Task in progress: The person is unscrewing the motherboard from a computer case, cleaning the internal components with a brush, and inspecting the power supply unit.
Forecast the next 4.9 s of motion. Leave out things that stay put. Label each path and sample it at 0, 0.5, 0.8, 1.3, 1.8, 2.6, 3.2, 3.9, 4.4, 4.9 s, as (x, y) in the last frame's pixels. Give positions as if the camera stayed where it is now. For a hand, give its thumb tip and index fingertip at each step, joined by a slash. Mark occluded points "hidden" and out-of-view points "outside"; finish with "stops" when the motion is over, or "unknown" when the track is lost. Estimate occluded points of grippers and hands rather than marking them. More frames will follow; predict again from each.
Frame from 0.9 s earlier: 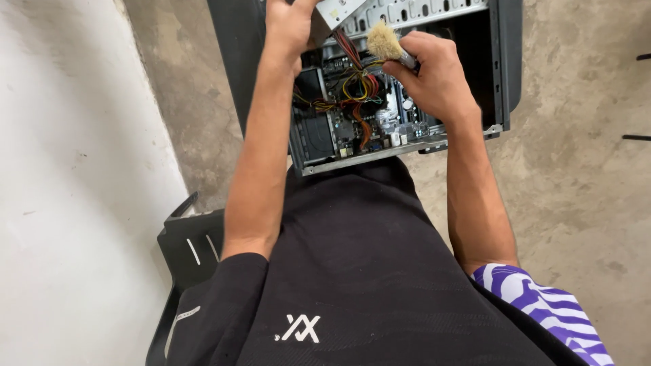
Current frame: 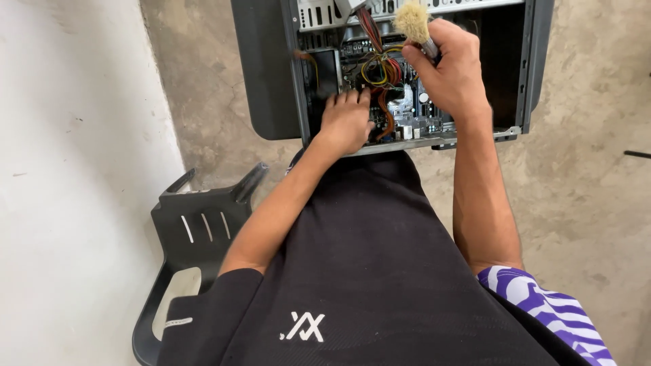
paintbrush with blue and yellow handle: (427, 44) (439, 39) (448, 39) (446, 48) (393, 118) (376, 138) (363, 159) hidden hidden hidden
bundle of multicolored power cables: (370, 87) (378, 95) (376, 94) (360, 97) (349, 104) (339, 110) (329, 126) (336, 122) (343, 124) (362, 126)
left hand: (373, 120)/(364, 88) (368, 108)/(368, 116) (362, 104)/(373, 87) (330, 92)/(358, 76) (335, 92)/(364, 73) (310, 104)/(319, 85) (323, 136)/(318, 118) (329, 138)/(322, 120) (333, 143)/(330, 139) (351, 129)/(348, 117)
right hand: (405, 43)/(411, 48) (418, 37)/(420, 39) (427, 37)/(427, 39) (425, 48)/(431, 34) (369, 131)/(364, 130) (369, 148)/(348, 134) (363, 153)/(332, 149) unknown

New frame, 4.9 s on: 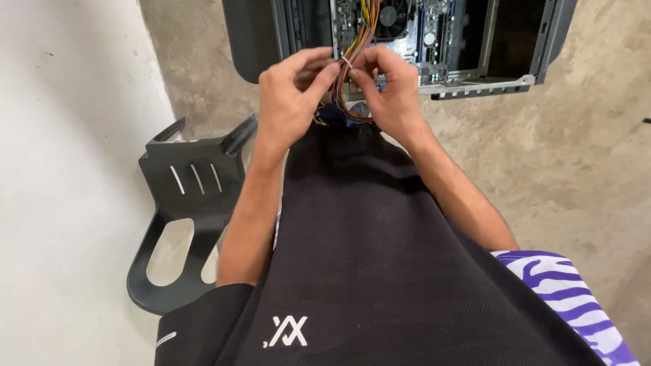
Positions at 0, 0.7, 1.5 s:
right hand: (353, 68)/(359, 73) (341, 66)/(344, 74) (342, 66)/(345, 72)

